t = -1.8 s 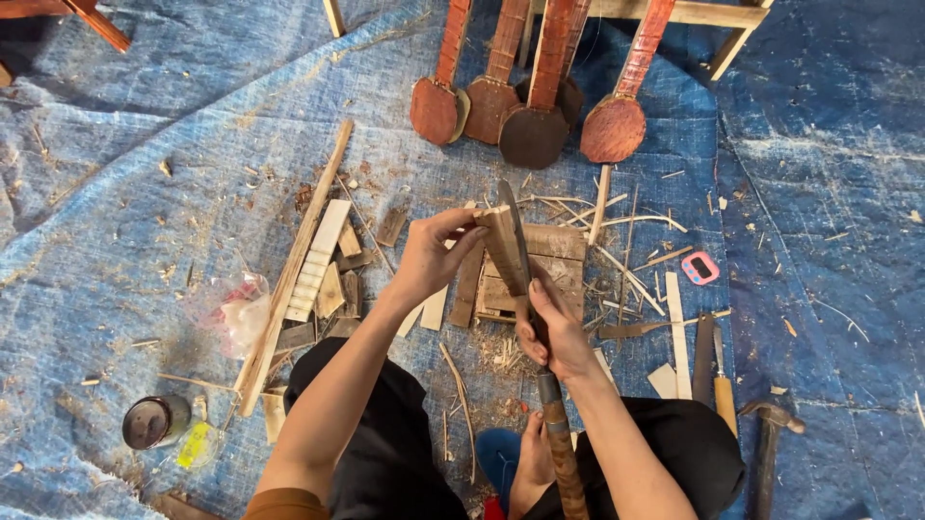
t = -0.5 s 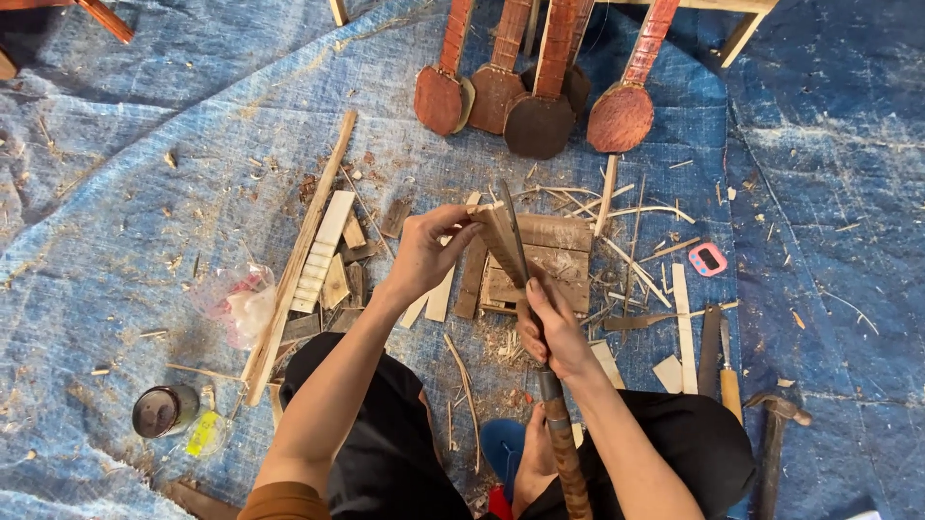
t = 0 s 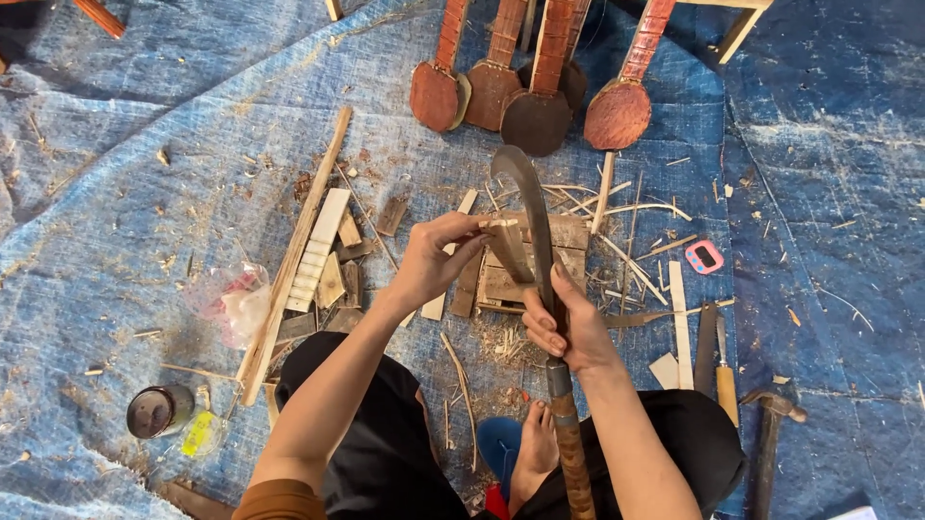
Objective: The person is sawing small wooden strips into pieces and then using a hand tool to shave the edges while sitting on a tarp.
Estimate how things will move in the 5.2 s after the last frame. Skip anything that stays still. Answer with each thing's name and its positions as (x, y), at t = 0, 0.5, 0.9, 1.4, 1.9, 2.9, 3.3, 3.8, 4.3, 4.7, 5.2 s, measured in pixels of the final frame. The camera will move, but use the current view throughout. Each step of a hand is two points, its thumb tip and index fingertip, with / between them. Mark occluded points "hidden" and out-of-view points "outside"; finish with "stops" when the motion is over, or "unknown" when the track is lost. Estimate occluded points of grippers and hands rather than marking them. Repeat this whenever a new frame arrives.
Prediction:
flat tapered wooden neck piece: (510, 250) (504, 238) (504, 238) (506, 239) (510, 239) (510, 235) stops
right hand: (556, 266)/(529, 234) (535, 266)/(513, 231) (530, 264)/(525, 233) (541, 262)/(522, 229) (534, 258)/(524, 226) (539, 255)/(525, 224) (546, 254)/(527, 224) (535, 255)/(527, 223) (550, 252)/(536, 215) (542, 254)/(529, 216) (537, 263)/(530, 231)

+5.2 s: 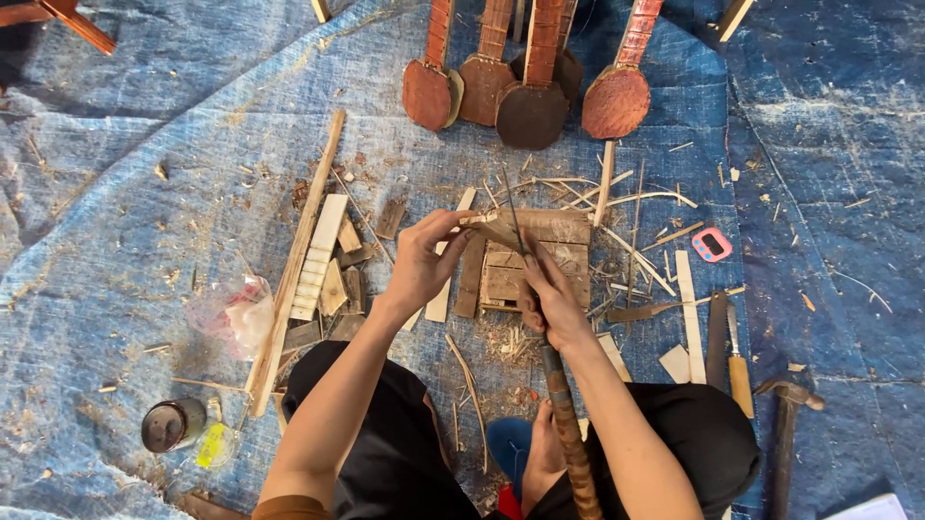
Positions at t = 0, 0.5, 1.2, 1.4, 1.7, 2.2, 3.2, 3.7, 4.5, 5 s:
hooked billhook knife with long wooden handle: (546, 341) (583, 339) (584, 343) (579, 350) (603, 365) (645, 356) (539, 353) (513, 359) (516, 360) (532, 351)
flat tapered wooden neck piece: (500, 233) (493, 213) (547, 236) (541, 242) (527, 204) (527, 180) (504, 247) (518, 254) (502, 256) (493, 253)
left hand: (473, 230)/(481, 214) (375, 195)/(382, 190) (530, 271)/(522, 223) (526, 242)/(533, 210) (505, 236)/(518, 220) (514, 230)/(522, 218) (453, 227)/(452, 244) (453, 255)/(453, 278) (449, 243)/(437, 261) (455, 243)/(441, 256)
right hand: (530, 264)/(522, 230) (592, 236)/(541, 253) (589, 227)/(578, 279) (582, 234)/(571, 290) (623, 242)/(582, 298) (687, 249)/(613, 225) (509, 289)/(505, 271) (494, 314)/(484, 300) (495, 322)/(481, 303) (510, 303)/(487, 294)

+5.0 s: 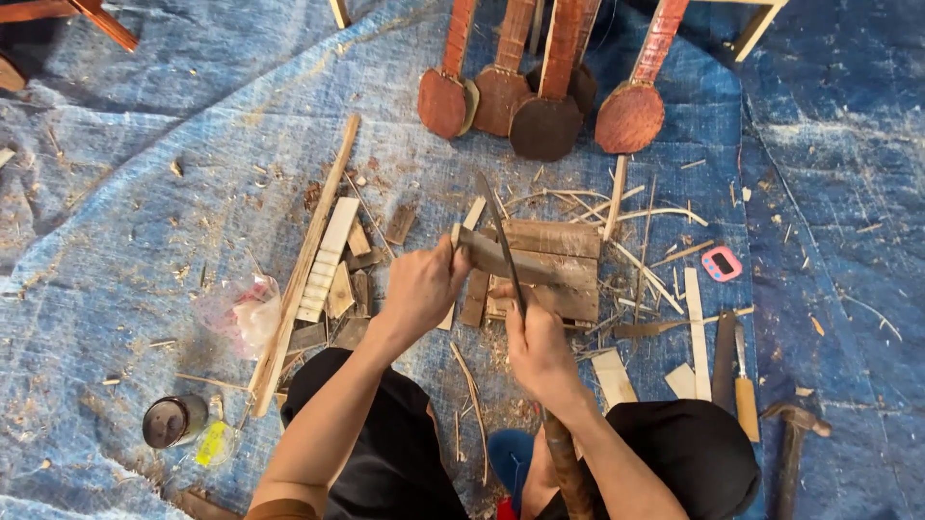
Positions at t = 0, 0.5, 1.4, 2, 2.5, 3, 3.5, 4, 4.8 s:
hooked billhook knife with long wooden handle: (538, 361) (535, 361) (529, 366) (536, 364) (522, 359) (534, 366) (516, 362) (516, 364) (514, 374)
right hand: (518, 312)/(495, 302) (515, 312)/(490, 312) (503, 309)/(481, 318) (512, 304)/(487, 307) (501, 306)/(486, 324) (509, 299)/(491, 315) (494, 310)/(478, 319) (494, 323)/(483, 302) (491, 347)/(482, 336)

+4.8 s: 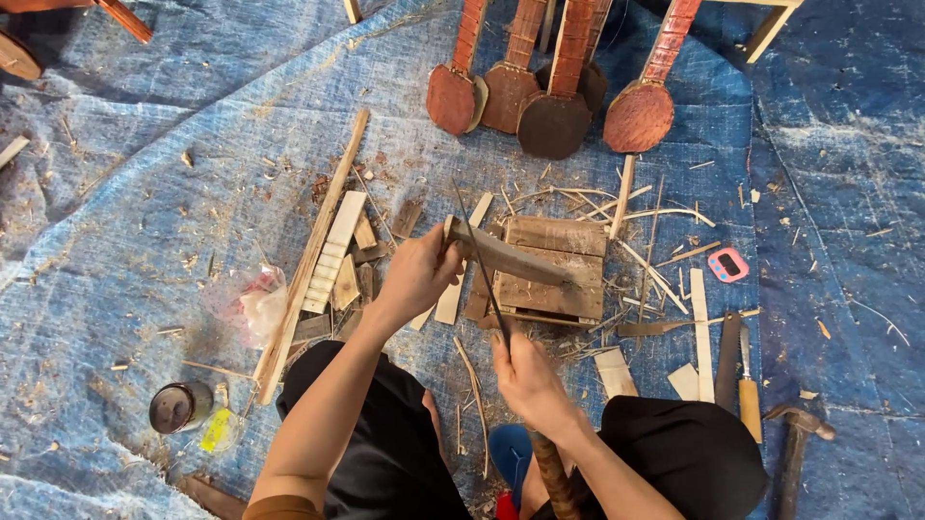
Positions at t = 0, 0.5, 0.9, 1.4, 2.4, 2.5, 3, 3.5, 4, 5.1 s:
hooked billhook knife with long wooden handle: (519, 368) (574, 357) (577, 352) (517, 375) (498, 374) (496, 373) (500, 378) (514, 372) (497, 378) (508, 375)
flat tapered wooden neck piece: (507, 259) (478, 244) (521, 245) (497, 265) (496, 266) (500, 270) (497, 269) (502, 271) (501, 268) (496, 260)
left hand: (455, 247)/(454, 253) (475, 236)/(478, 234) (497, 223)/(499, 226) (454, 260)/(451, 274) (443, 264)/(441, 296) (443, 264)/(442, 299) (444, 263)/(441, 295) (447, 263)/(441, 293) (451, 266)/(445, 279) (441, 252)/(440, 278)
right hand: (496, 341)/(487, 330) (543, 306)/(535, 295) (558, 292)/(550, 259) (496, 329)/(479, 331) (482, 337)/(465, 345) (481, 339)/(465, 345) (485, 340)/(471, 348) (497, 344)/(487, 338) (485, 356)/(477, 348) (496, 342)/(485, 335)

